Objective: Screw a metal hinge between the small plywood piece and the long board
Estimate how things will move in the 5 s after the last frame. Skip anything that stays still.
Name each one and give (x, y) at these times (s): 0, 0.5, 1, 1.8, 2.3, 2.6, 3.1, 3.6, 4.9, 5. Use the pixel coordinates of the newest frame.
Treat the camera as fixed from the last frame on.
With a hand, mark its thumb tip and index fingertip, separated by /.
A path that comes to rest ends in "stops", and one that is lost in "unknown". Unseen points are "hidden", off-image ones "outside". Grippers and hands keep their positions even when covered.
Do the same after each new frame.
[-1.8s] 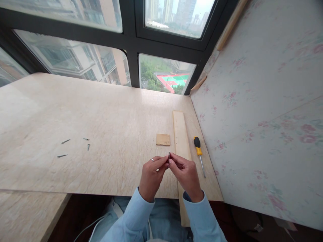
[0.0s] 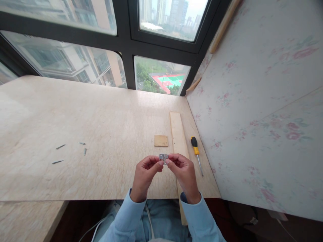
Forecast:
small metal hinge: (164, 157) (164, 159) (161, 165) (163, 166) (166, 154) (170, 142) (174, 138) stops
left hand: (165, 162)/(163, 160) (163, 166)/(164, 161) (161, 175)/(161, 168) (162, 167)/(160, 161) (169, 154)/(166, 149) (174, 141)/(170, 138) (175, 139)/(174, 137) (172, 140)/(173, 138) stops
right hand: (166, 160)/(166, 157) (166, 164)/(165, 160) (161, 170)/(161, 166) (166, 166)/(163, 166) (171, 160)/(169, 155) (178, 149)/(177, 144) (174, 142)/(173, 134) (174, 142)/(174, 135) (172, 143)/(173, 133) (172, 143)/(173, 134)

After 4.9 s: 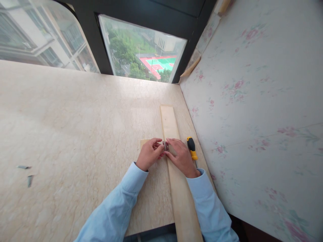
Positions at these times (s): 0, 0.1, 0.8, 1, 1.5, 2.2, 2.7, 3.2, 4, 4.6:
small plywood piece: (144, 143) (144, 143) (144, 143) (144, 143) (152, 147) (157, 148) stops
left hand: (164, 146)/(164, 141) (164, 146)/(164, 142) (164, 146)/(164, 142) (161, 144)/(161, 139) (151, 155)/(154, 138) (160, 156)/(161, 141) stops
right hand: (165, 152)/(165, 138) (165, 151)/(165, 139) (166, 151)/(164, 140) (166, 151)/(164, 140) (165, 151)/(164, 140) (165, 152)/(164, 142) (164, 152)/(164, 142) (165, 152)/(165, 142) (166, 151)/(165, 141) (173, 146)/(168, 139)

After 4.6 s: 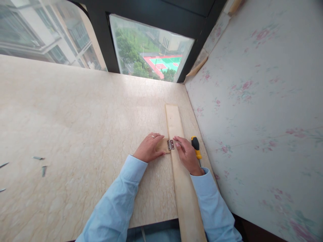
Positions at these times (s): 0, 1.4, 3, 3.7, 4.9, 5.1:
small metal hinge: (171, 145) (170, 144) (163, 154) (163, 154) (172, 143) (172, 142)
short metal screw: (44, 171) (44, 171) (26, 182) (19, 187) (174, 139) (173, 139)
left hand: (164, 153)/(166, 138) (164, 152)/(166, 139) (118, 168)/(122, 164) (116, 168)/(121, 168) (170, 142)/(169, 138) (170, 142)/(169, 138)
right hand: (177, 144)/(173, 137) (171, 148)/(170, 139) (35, 177)/(50, 172) (41, 185)/(38, 185) (176, 139)/(172, 137) (175, 139)/(171, 137)

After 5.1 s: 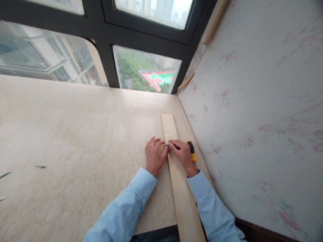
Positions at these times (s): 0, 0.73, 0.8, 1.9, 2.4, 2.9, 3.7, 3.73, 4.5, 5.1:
left hand: (166, 147)/(165, 144) (167, 149)/(168, 144) (167, 149)/(168, 144) (168, 148)/(167, 144) (160, 146)/(161, 144) (157, 151)/(161, 149) (161, 153)/(164, 148) (162, 153)/(164, 148) (173, 155)/(168, 149) (174, 153)/(171, 147)
right hand: (170, 144)/(167, 142) (169, 144)/(166, 145) (168, 145)/(167, 146) (170, 144)/(169, 141) (166, 162)/(178, 145) (165, 162)/(169, 148) (168, 159)/(170, 148) (168, 159)/(170, 147) (170, 164)/(173, 152) (171, 162)/(177, 147)

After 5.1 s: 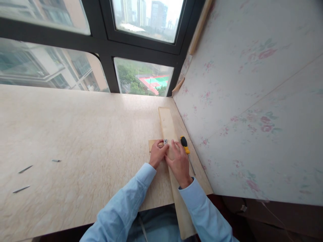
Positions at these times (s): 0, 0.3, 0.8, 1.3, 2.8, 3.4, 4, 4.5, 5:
yellow and black screwdriver: (187, 150) (187, 150) (187, 150) (187, 150) (187, 150) (186, 146) (191, 133) (181, 129) (177, 130)
right hand: (166, 153)/(171, 140) (167, 153)/(173, 140) (166, 153)/(170, 142) (165, 152)/(171, 142) (170, 151)/(177, 139) (182, 144)/(182, 143) (197, 134)/(202, 124) (188, 129)/(190, 120) (183, 130)/(182, 123)

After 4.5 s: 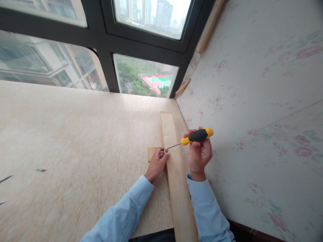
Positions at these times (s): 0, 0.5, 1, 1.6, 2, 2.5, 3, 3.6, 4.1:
yellow and black screwdriver: (187, 141) (182, 142) (182, 142) (180, 142) (180, 143) (183, 143) (183, 143) (180, 144) (180, 143)
right hand: (195, 141)/(197, 130) (189, 142)/(189, 134) (183, 143)/(195, 135) (176, 146)/(177, 133) (178, 147)/(176, 131) (177, 145)/(175, 132) (172, 147)/(176, 141) (173, 147)/(175, 140) (171, 147)/(171, 141)

